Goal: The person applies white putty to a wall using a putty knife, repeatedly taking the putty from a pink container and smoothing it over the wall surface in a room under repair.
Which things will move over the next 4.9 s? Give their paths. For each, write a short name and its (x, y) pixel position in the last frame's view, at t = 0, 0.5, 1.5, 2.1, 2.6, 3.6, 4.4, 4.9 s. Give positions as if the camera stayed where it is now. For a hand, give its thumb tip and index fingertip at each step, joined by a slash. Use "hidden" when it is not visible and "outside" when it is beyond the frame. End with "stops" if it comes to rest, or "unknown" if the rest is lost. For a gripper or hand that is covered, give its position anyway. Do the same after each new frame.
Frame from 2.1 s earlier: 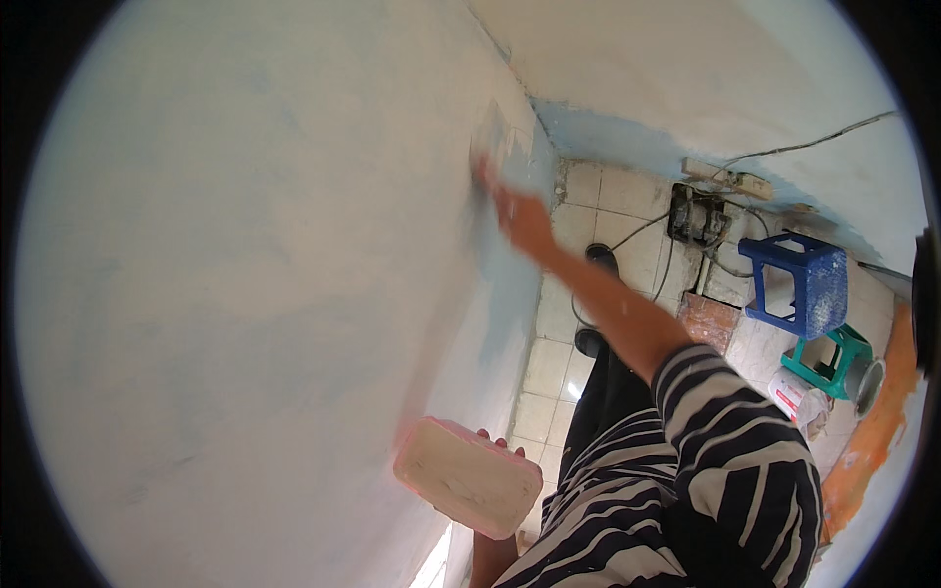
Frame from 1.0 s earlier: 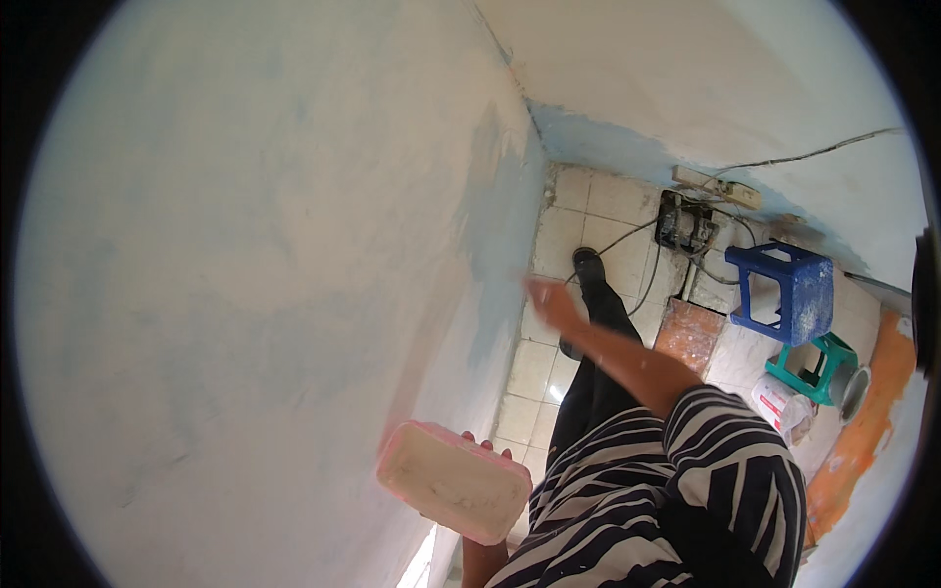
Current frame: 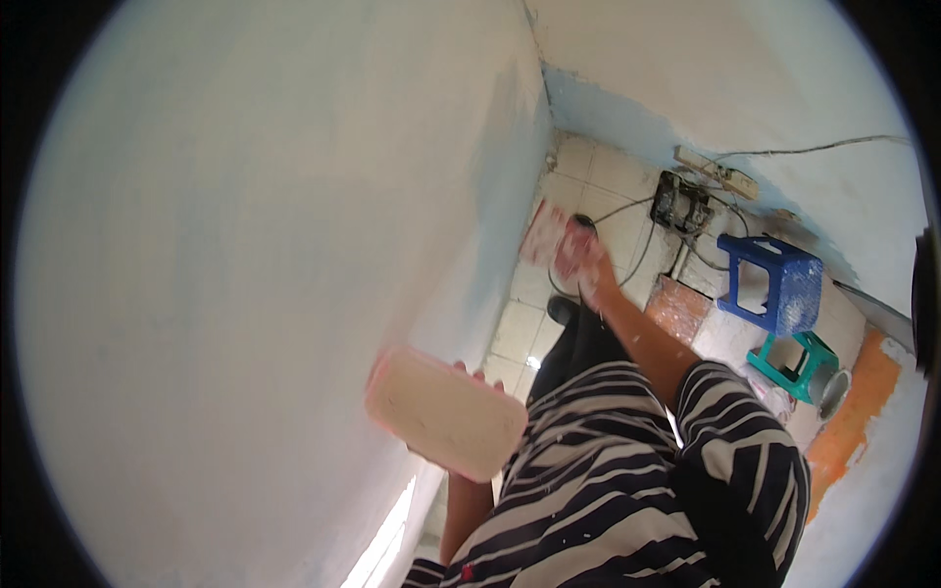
pink putty container: (445, 413) (458, 401) (545, 445) (519, 374) (457, 429) (422, 488) (431, 470) (435, 464)
red putty knife: (554, 240) (618, 384) (570, 472) (531, 464) (585, 312) (503, 252) (498, 123) (496, 146)
left hand: (411, 423)/(435, 374) (399, 433)/(418, 370) (478, 480)/(523, 402) (459, 417)/(482, 346) (417, 464)/(427, 390) (397, 492)/(406, 444) (415, 463)/(430, 424) (416, 467)/(425, 424)
right hand: (566, 248)/(563, 244) (667, 397)/(695, 299) (610, 452)/(531, 419) (562, 445)/(490, 383) (632, 308)/(604, 232) (509, 248)/(505, 226) (517, 156)/(513, 136) (504, 181)/(500, 164)

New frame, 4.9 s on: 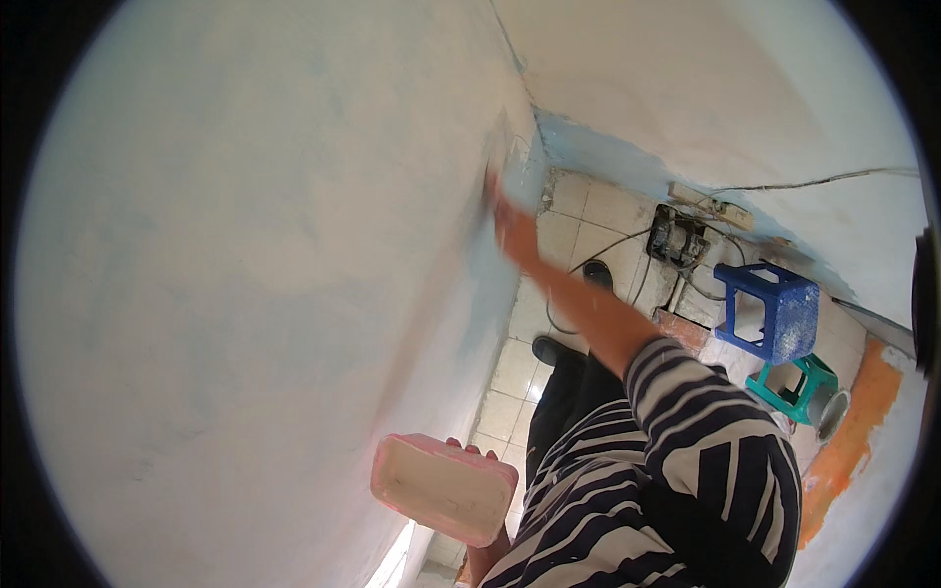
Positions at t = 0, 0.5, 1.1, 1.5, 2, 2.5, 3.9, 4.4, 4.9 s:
pink putty container: (444, 488) (442, 489) (442, 486) (436, 483) (434, 478) (437, 474) (486, 470) (445, 423) (462, 436)
red putty knife: (493, 185) (488, 208) (500, 292) (473, 241) (471, 234) (471, 229) (468, 565) (443, 507) (437, 519)
left hand: (426, 491)/(434, 452) (416, 479)/(425, 449) (420, 481)/(437, 439) (411, 444)/(434, 428) (409, 454)/(428, 428) (409, 451)/(430, 431) (461, 508)/(466, 420) (431, 472)/(455, 413) (434, 495)/(464, 427)
right hand: (501, 219)/(497, 202) (508, 234)/(502, 214) (514, 272)/(507, 259) (495, 261)/(486, 247) (484, 257)/(481, 231) (483, 257)/(473, 234) (515, 580)/(445, 552) (463, 509)/(410, 477) (475, 533)/(435, 506)

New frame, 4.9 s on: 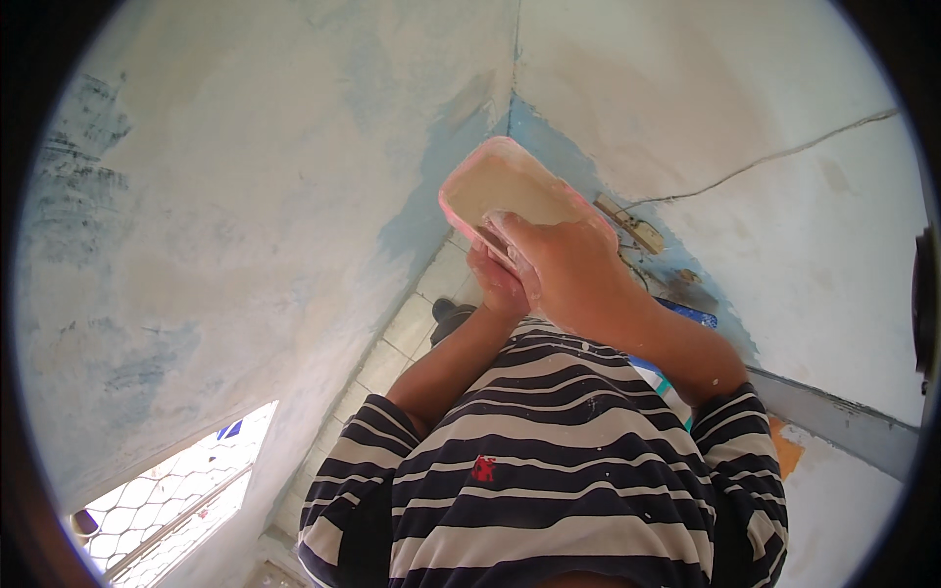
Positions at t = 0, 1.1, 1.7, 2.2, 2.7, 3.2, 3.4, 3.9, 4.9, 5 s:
pink putty container: (518, 203) (520, 226) (517, 230) (519, 228) (488, 238) (464, 270) (483, 273) (487, 293) (495, 283) (494, 281)
red putty knife: (498, 240) (530, 207) (547, 192) (615, 193) (623, 170) (579, 152) (567, 170) (512, 216) (512, 218) (547, 173)
left hand: (469, 260)/(509, 210) (459, 237)/(502, 205) (461, 229)/(501, 198) (478, 223)/(512, 194) (439, 233)/(493, 201) (453, 238)/(469, 235) (471, 255)/(488, 250) (479, 274)/(490, 278) (493, 263)/(493, 266) (494, 263)/(495, 263)
right hand: (527, 255)/(505, 222) (554, 187)/(526, 153) (586, 181)/(570, 138) (656, 194)/(649, 163) (654, 177)/(648, 153) (589, 156)/(589, 152) (573, 174)/(572, 171) (520, 219)/(519, 209) (520, 221)/(516, 208) (547, 188)/(543, 180)

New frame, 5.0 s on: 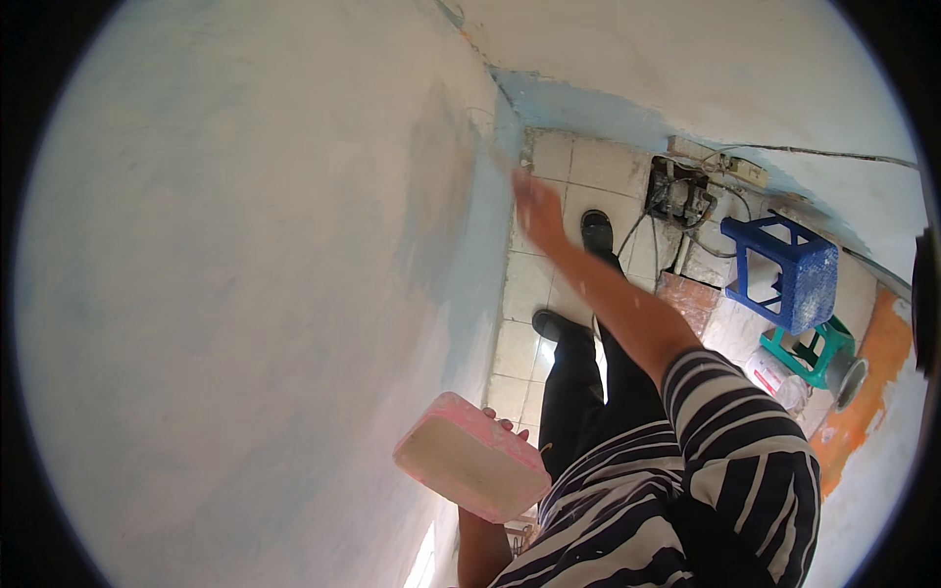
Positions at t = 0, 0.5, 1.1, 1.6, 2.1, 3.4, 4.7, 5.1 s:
pink putty container: (472, 457) (473, 448) (482, 422) (482, 427) (480, 430) (478, 423) (469, 425) (470, 439)
red putty knife: (506, 163) (528, 160) (500, 116) (494, 105) (481, 118) (523, 156) (456, 234) (538, 97)
left hand: (460, 437)/(474, 410) (452, 436)/(481, 402) (463, 409)/(481, 376) (466, 411)/(479, 385) (465, 410)/(477, 386) (459, 407)/(478, 375) (446, 409)/(467, 379) (450, 424)/(467, 390)
right hand: (519, 188)/(507, 177) (526, 176)/(517, 160) (513, 150)/(501, 147) (509, 148)/(502, 133) (490, 164)/(486, 147) (523, 171)/(513, 157) (478, 268)/(467, 233) (539, 132)/(533, 127)

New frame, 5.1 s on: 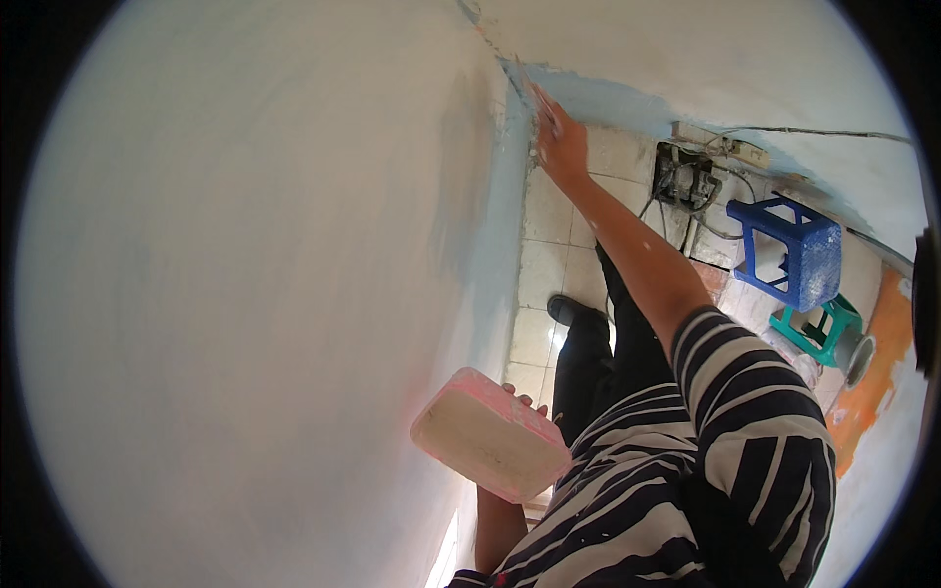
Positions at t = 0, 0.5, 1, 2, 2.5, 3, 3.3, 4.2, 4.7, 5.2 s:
pink putty container: (491, 435) (486, 464) (494, 464) (607, 552) (606, 538) (625, 444) (586, 442) (491, 521) (481, 509) (478, 516)
red putty knife: (535, 97) (510, 173) (560, 333) outside outside (658, 553) (674, 487) (466, 200) (473, 183) (455, 232)
left hand: (471, 422)/(485, 388) (475, 450)/(483, 423) (462, 460)/(486, 423) (534, 578)/(583, 538) (547, 570)/(571, 515) (558, 491)/(574, 428) (534, 488)/(543, 413) (458, 548)/(465, 488) (450, 530)/(461, 477) (448, 536)/(460, 481)
right hand: (538, 132)/(532, 126) (521, 197)/(517, 184) (567, 337)/(560, 318) outside (655, 586)/outside (701, 552)/(634, 531) (733, 480)/(680, 408) (484, 242)/(473, 212) (492, 232)/(482, 196) (488, 260)/(472, 229)

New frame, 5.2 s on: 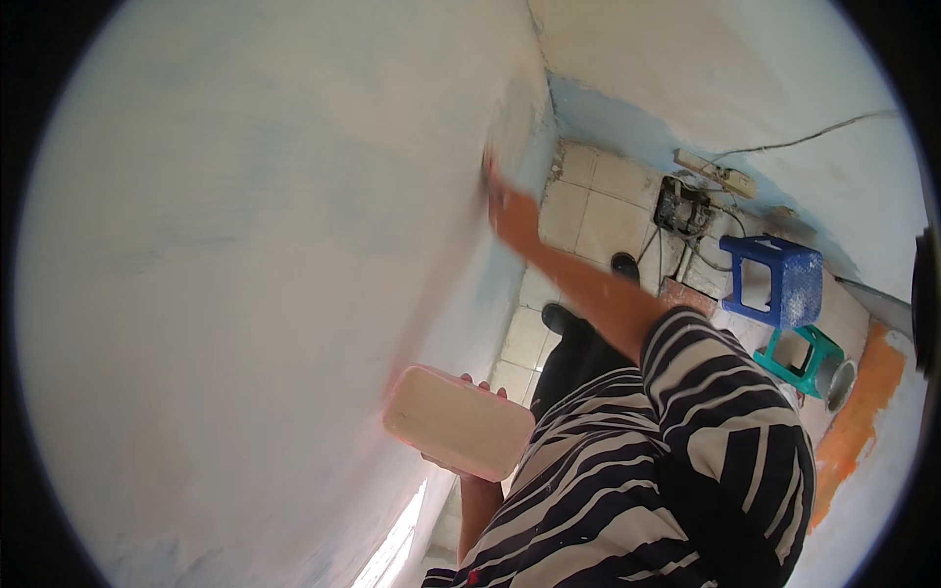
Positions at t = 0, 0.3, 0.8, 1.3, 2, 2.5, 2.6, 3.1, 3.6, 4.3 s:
red putty knife: (490, 168) (534, 132) (537, 127) (539, 145) (563, 67) (558, 137) (563, 105) (560, 178) (495, 266) (526, 232)
left hand: (422, 440)/(448, 381) (423, 438)/(448, 384) (433, 417)/(445, 379) (441, 417)/(456, 376) (429, 397)/(450, 379) (436, 414)/(449, 376) (440, 410)/(454, 373) (444, 406)/(459, 376) (435, 416)/(448, 391) (441, 419)/(454, 390)
right hand: (510, 194)/(503, 168) (536, 160)/(532, 148) (542, 148)/(538, 155) (551, 160)/(546, 156) (564, 89)/(560, 92) (558, 151)/(554, 157) (566, 124)/(562, 125) (561, 176)/(559, 179) (508, 270)/(503, 254) (523, 242)/(519, 230)

